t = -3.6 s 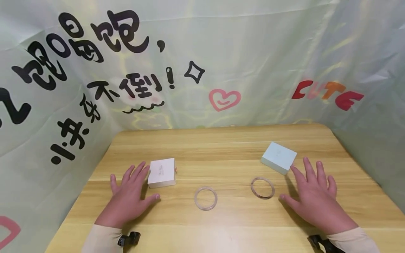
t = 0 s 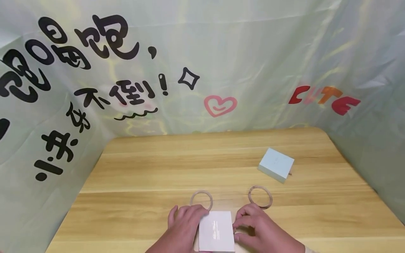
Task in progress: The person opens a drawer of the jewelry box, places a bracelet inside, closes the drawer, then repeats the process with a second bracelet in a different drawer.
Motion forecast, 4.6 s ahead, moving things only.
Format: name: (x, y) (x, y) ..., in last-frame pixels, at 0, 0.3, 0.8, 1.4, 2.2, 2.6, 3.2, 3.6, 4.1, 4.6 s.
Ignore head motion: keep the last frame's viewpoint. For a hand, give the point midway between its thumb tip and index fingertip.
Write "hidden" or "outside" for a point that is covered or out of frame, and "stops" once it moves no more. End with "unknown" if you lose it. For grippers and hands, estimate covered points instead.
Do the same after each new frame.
right hand: (237, 238) (237, 233) (239, 232) (241, 232) (243, 231) stops

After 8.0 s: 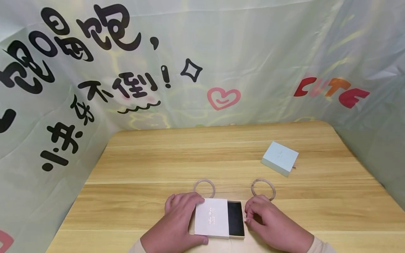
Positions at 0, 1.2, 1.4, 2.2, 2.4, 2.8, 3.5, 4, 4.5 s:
right hand: (250, 221) (253, 222) (254, 222) (256, 221) (257, 222) stops

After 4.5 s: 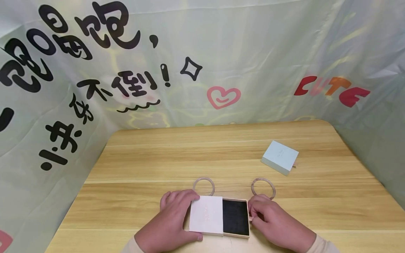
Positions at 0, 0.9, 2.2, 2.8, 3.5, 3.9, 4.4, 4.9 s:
right hand: (260, 221) (255, 214) (204, 187) (204, 189) (204, 194) (204, 194) (206, 194) (211, 189)

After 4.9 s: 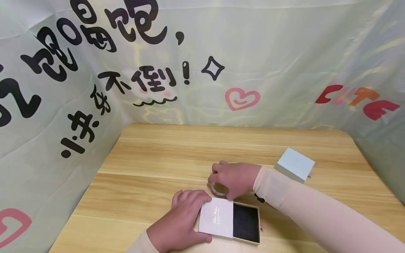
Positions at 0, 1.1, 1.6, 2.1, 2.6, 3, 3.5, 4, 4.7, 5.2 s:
pale pink bangle bracelet: (220, 188) (230, 193) (235, 197) (240, 202) (243, 207) (246, 212) (246, 217) stops
right hand: (224, 192) (234, 196) (239, 202) (244, 207) (249, 213) (250, 216) (251, 221) (253, 224) (250, 223) (250, 221)

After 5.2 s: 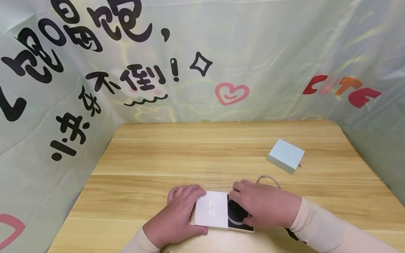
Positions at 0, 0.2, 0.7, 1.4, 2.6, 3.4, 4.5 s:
right hand: (243, 212) (245, 211) (255, 212) (259, 212) (260, 218) (255, 217) (252, 217)

